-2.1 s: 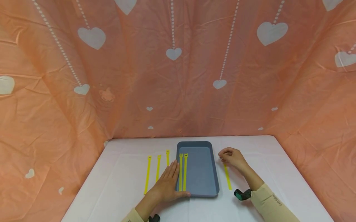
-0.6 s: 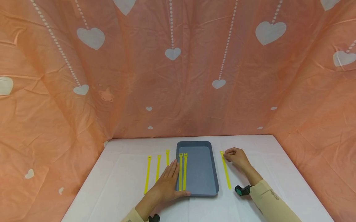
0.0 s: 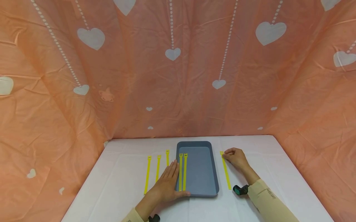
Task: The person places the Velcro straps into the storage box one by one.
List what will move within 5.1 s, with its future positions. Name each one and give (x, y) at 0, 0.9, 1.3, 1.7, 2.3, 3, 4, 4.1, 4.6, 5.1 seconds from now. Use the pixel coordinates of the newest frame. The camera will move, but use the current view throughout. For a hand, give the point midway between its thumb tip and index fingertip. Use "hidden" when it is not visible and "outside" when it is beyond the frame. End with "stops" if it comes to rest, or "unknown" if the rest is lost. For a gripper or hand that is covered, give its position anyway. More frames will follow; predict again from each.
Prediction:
yellow Velcro strap: (226, 170) (226, 170) (228, 171) (230, 170) (231, 170) (230, 166) (226, 160) (225, 158) (218, 154) (214, 153)
right hand: (222, 155) (222, 157) (221, 157) (221, 157) (221, 158) (223, 153) (221, 144) (220, 144) (217, 142) (214, 141)

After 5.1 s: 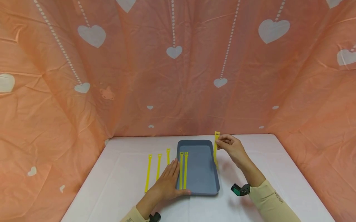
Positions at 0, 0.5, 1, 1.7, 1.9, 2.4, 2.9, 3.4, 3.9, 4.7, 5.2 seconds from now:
yellow Velcro strap: (215, 152) (211, 155) (200, 160) (195, 164) (195, 164) (194, 166) (193, 167) (192, 170) stops
right hand: (215, 140) (211, 142) (200, 149) (195, 152) (194, 151) (193, 151) (190, 154) (190, 157) stops

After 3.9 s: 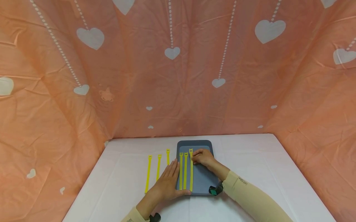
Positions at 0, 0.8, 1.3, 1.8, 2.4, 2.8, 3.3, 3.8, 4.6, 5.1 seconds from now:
right hand: (190, 158) (189, 159) (189, 159) (189, 159) (190, 160) (190, 161) (190, 160) (193, 158) (200, 161) (203, 166)

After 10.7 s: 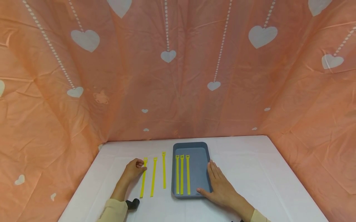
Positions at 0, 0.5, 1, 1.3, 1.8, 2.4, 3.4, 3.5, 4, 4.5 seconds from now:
yellow Velcro strap: (144, 178) (144, 178) (144, 178) (144, 177) (144, 177) (145, 174) (153, 166) (155, 165) (166, 161) (178, 166)
left hand: (142, 167) (142, 167) (142, 168) (142, 167) (141, 166) (139, 162) (149, 151) (151, 150) (161, 148) (174, 149)

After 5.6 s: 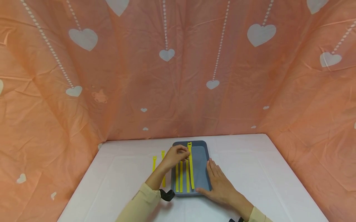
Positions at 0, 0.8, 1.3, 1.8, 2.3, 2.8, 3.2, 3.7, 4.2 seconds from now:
yellow Velcro strap: (191, 166) (193, 170) (192, 172) stops
left hand: (188, 153) (190, 159) (189, 162) (189, 163) (189, 163) (189, 163) (189, 161) (184, 158) (174, 154)

